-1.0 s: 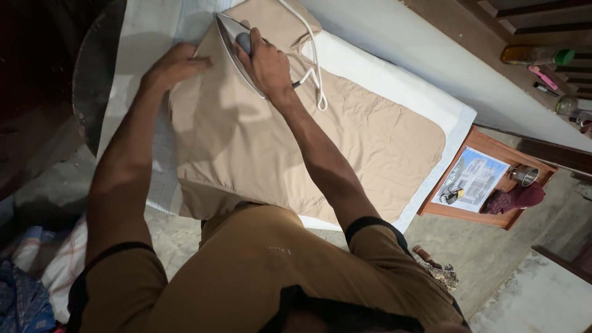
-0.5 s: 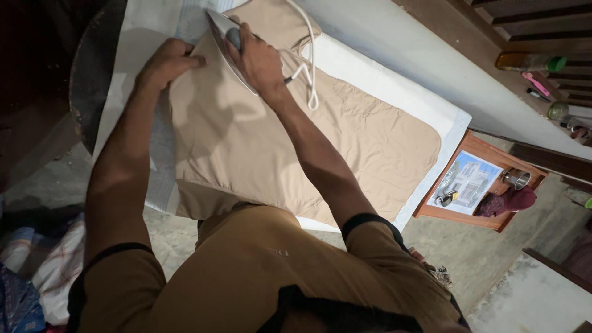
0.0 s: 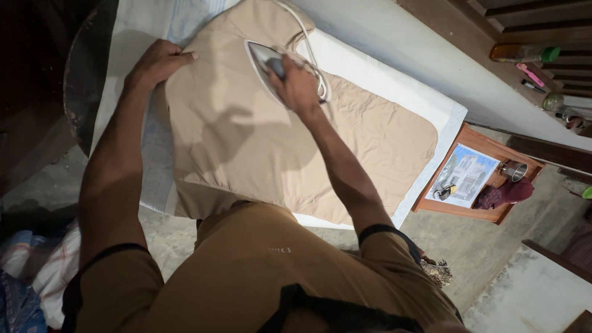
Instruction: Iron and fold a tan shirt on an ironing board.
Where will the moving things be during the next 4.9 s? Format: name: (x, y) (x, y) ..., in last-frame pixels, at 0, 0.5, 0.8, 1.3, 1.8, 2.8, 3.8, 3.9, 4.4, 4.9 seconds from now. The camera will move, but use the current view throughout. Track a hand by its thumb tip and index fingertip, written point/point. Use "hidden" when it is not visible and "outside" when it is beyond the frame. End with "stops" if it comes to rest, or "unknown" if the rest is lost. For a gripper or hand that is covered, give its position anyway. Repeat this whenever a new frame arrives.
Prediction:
clothes iron with grey handle: (278, 74) (230, 51) (237, 57) (280, 100) (272, 92) (273, 77) (266, 60) (263, 56) (280, 68) (268, 52)
left hand: (196, 59)/(182, 69) (192, 61)/(187, 66) (190, 59)/(185, 62) (191, 57)/(186, 63) (192, 56)/(183, 66) (235, 13)/(220, 10) (228, 17)/(217, 10) (222, 18)/(212, 13) (214, 12)/(205, 10) (214, 10)/(205, 11)
right hand: (268, 70)/(282, 56) (222, 44)/(238, 34) (229, 51)/(245, 41) (274, 104)/(286, 94) (261, 87)/(277, 77) (266, 73)/(271, 63) (258, 56)/(264, 47) (255, 48)/(261, 39) (271, 61)/(278, 53) (259, 47)/(264, 39)

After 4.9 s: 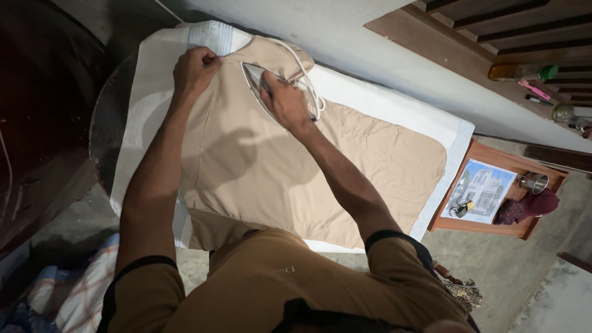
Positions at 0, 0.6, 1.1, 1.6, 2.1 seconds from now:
clothes iron with grey handle: (271, 92) (297, 118) (249, 95) (244, 107) (295, 128)
left hand: (223, 59)/(215, 60) (242, 57)/(232, 52) (217, 85)/(207, 76) (201, 98)/(194, 100) (204, 96)/(193, 95)
right hand: (262, 88)/(267, 80) (292, 113)/(298, 105) (240, 91)/(245, 80) (235, 110)/(234, 97) (287, 130)/(290, 118)

